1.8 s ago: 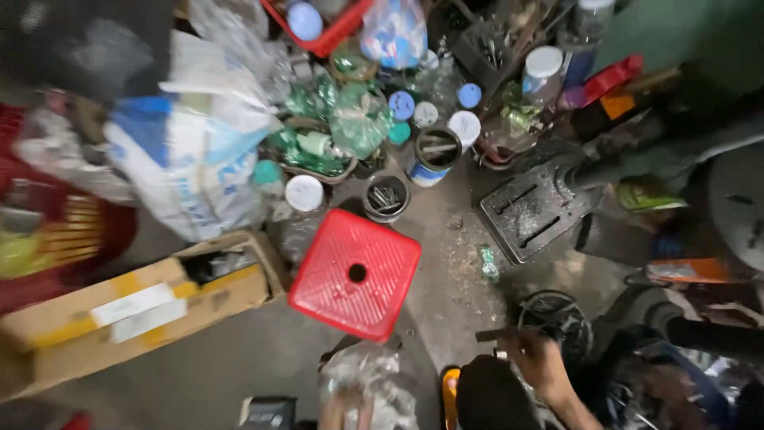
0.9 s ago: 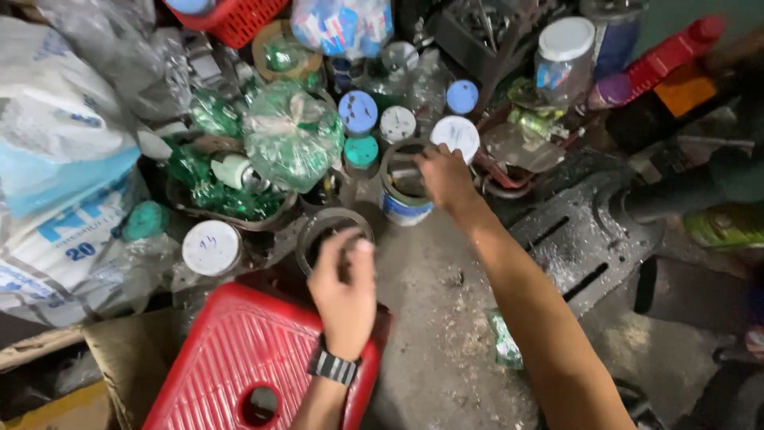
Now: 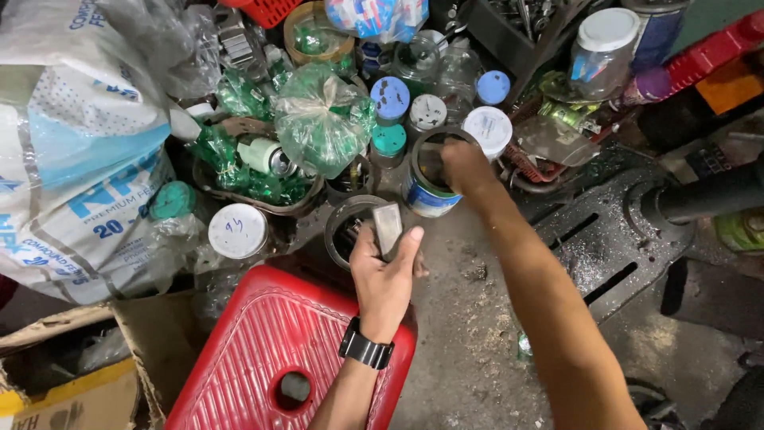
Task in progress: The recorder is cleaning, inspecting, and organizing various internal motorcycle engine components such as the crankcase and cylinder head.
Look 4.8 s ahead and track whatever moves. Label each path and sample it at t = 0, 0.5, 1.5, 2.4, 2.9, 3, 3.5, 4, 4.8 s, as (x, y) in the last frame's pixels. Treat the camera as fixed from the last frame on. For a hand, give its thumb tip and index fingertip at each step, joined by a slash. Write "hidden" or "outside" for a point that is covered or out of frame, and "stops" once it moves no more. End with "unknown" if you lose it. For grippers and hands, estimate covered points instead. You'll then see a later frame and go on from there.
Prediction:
cloudy grey plastic case: (387, 229) (398, 233) (408, 252) (399, 254) (399, 253) (399, 253) (408, 257) (414, 259) (408, 256)
clear hinged tap case with yellow label: hidden (459, 202) (431, 239) (426, 245) (426, 246) (426, 245) (437, 255) (439, 257) (434, 253)
thin steel threading tap: hidden hidden (433, 236) (428, 238) (429, 239) (429, 239) (441, 250) (446, 252) (503, 253)
left hand: (416, 229)/(404, 231) (419, 228)/(421, 223) (424, 245)/(431, 229) (412, 244)/(430, 230) (413, 244)/(432, 232) (413, 243)/(431, 231) (425, 251)/(438, 244) (434, 255)/(439, 245) (428, 249)/(436, 236)
right hand: (453, 166)/(449, 158) (477, 192)/(476, 175) (458, 267)/(473, 237) (453, 352)/(464, 332) (447, 364)/(460, 345) (442, 368)/(455, 349) (467, 282)/(479, 254) (458, 271)/(479, 243) (513, 277)/(506, 267)

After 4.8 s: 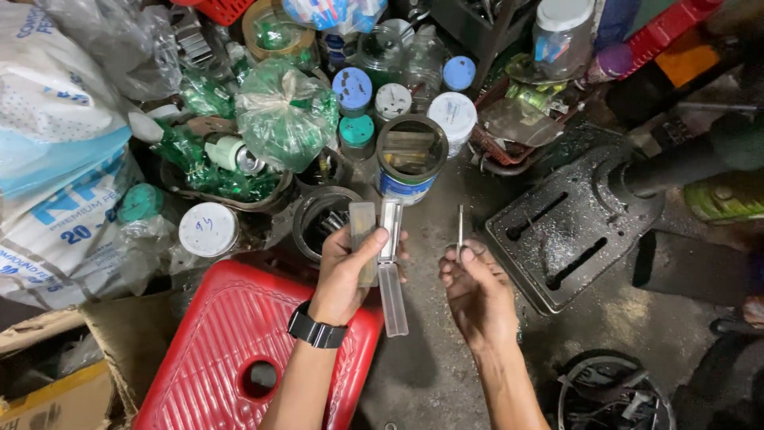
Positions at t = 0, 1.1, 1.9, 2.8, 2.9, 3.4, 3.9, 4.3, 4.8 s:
cloudy grey plastic case: (364, 241) (365, 242) (359, 238) (361, 239) (359, 238) (361, 238) (352, 235) (358, 237) (418, 268)
clear hinged tap case with yellow label: (389, 236) (391, 236) (383, 231) (383, 232) (381, 231) (384, 229) (374, 228) (383, 231) (443, 270)
thin steel threading tap: (460, 233) (444, 262) (403, 272) (383, 225) (384, 223) hidden hidden hidden hidden
left hand: (382, 233)/(391, 220) (379, 231)/(391, 220) (374, 227)/(383, 216) (373, 226)/(383, 217) (374, 224)/(383, 218) (375, 225)/(384, 219) (365, 219)/(378, 208) (375, 229)/(386, 212) (434, 287)/(435, 262)
right hand: (469, 256)/(464, 247) (466, 271)/(473, 251) (407, 279)/(411, 256) (392, 237)/(390, 199) (388, 234)/(384, 193) (401, 238)/(416, 223) (393, 330)/(395, 310) (395, 319)/(397, 294) (469, 274)/(459, 262)

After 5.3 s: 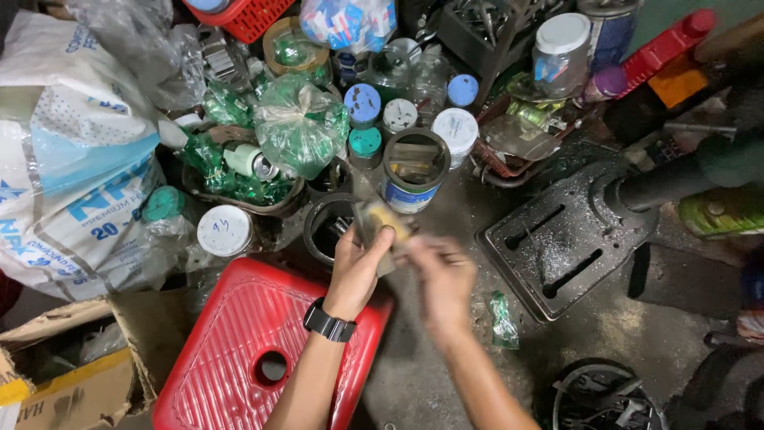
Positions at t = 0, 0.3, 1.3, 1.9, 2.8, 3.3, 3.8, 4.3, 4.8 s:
cloudy grey plastic case: (374, 234) (338, 235) (336, 235) (350, 233) hidden hidden hidden hidden hidden
clear hinged tap case with yellow label: (388, 223) (349, 230) (353, 237) (360, 219) (398, 252) (412, 264) stops
long translucent plastic case: hidden hidden (412, 188) (384, 212) (419, 258) (423, 248) stops
left hand: (383, 227)/(387, 215) (357, 218)/(356, 221) (357, 215)/(357, 226) (328, 212)/(355, 206) (391, 232)/(359, 211) (392, 232)/(362, 213) (394, 233)/(365, 212) (395, 233)/(366, 214) (396, 235)/(374, 218)
right hand: (412, 246)/(412, 242) (423, 179)/(430, 172) (417, 173)/(420, 171) (358, 233)/(381, 205) (408, 266)/(421, 248) (419, 245)/(424, 228) (416, 174)/(419, 165) (419, 180)/(418, 178) (430, 161)/(421, 153)

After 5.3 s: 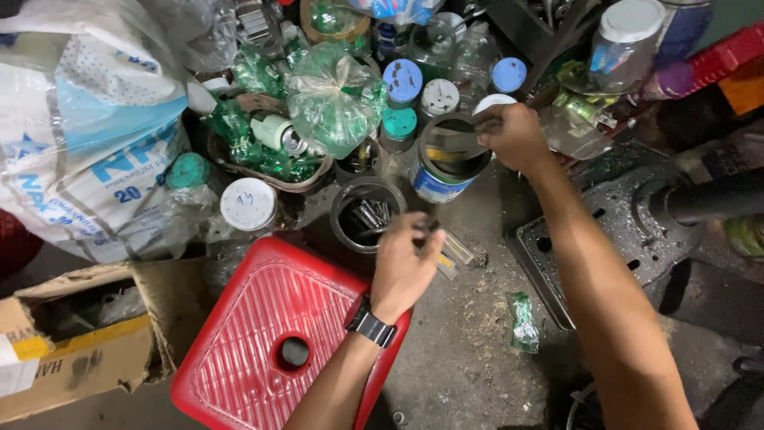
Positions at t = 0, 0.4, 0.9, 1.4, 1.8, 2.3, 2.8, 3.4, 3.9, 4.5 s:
translucent plastic case: hidden hidden hidden hidden (484, 125) (475, 218) (461, 237) stops
plastic case with yellow label: hidden hidden hidden hidden (447, 152) (447, 152) (447, 152) (457, 131) (467, 218) (466, 220)
left hand: (447, 237)/(430, 220) (473, 283)/(459, 275) (473, 294)/(448, 296) (468, 291)/(447, 289) (448, 234)/(426, 216) (434, 233)/(413, 210) (439, 231)/(415, 208) stops
right hand: (482, 140)/(479, 120) (468, 158)/(466, 152) (452, 129)/(451, 116) (456, 145)/(450, 124) (483, 130)/(491, 117) (474, 226)/(474, 213) (456, 151)/(452, 144) (455, 150)/(457, 126) (467, 229)/(466, 205) (448, 145)/(450, 135)

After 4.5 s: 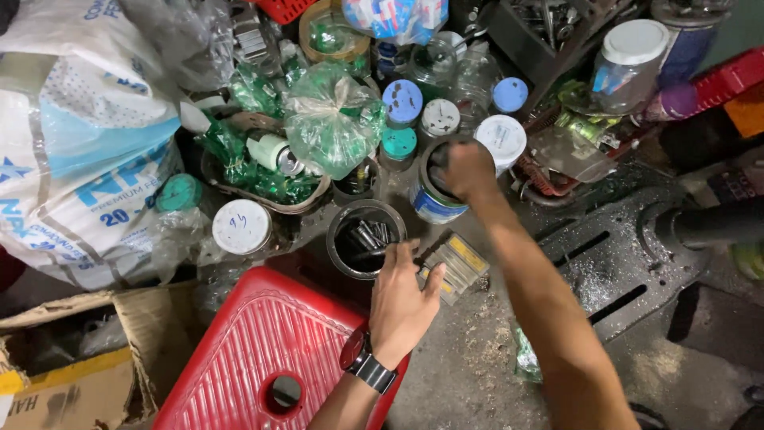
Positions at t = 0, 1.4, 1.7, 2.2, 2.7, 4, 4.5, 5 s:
clear case with yellow insert: hidden (442, 255) (454, 261) (460, 268) (460, 270) hidden hidden hidden
dark grey plastic case: hidden (486, 248) (498, 258) (503, 265) (501, 270) hidden hidden hidden
left hand: (441, 266)/(414, 243) (454, 279)/(441, 249) (463, 287)/(448, 256) (439, 262)/(442, 254) (441, 264)/(444, 259) (439, 264)/(429, 247) (435, 261)/(425, 245) (429, 257)/(409, 229)
right hand: (447, 168)/(449, 158) (453, 261)/(449, 235) (471, 262)/(456, 243) (482, 265)/(461, 242) (482, 266)/(465, 245) (444, 184)/(441, 163) (464, 168)/(448, 149) (469, 238)/(473, 239)

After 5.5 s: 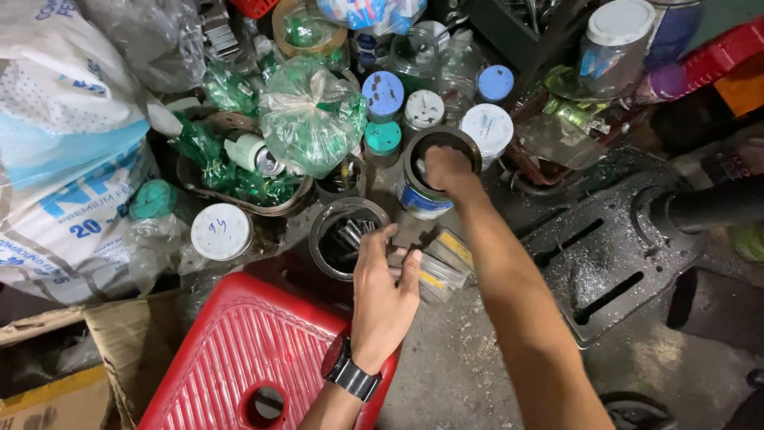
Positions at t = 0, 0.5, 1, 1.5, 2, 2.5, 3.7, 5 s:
open blue and white tin can: (436, 173) (436, 173) (436, 173) (436, 173) (436, 173) (436, 173) (442, 177) outside
plastic case with yellow label: hidden (451, 152) (436, 281) stops
left hand: (417, 255)/(397, 227) (420, 256)/(398, 228) (419, 256)/(399, 228) (418, 260)/(397, 232) (421, 260)/(399, 233) (424, 260)/(402, 233) (422, 262)/(403, 238) outside/(437, 425)
right hand: (432, 167)/(434, 161) (456, 149)/(457, 132) (449, 251)/(450, 238) (435, 175)/(433, 174) (429, 183)/(414, 168) (418, 171)/(418, 170) (464, 180)/(472, 169) outside

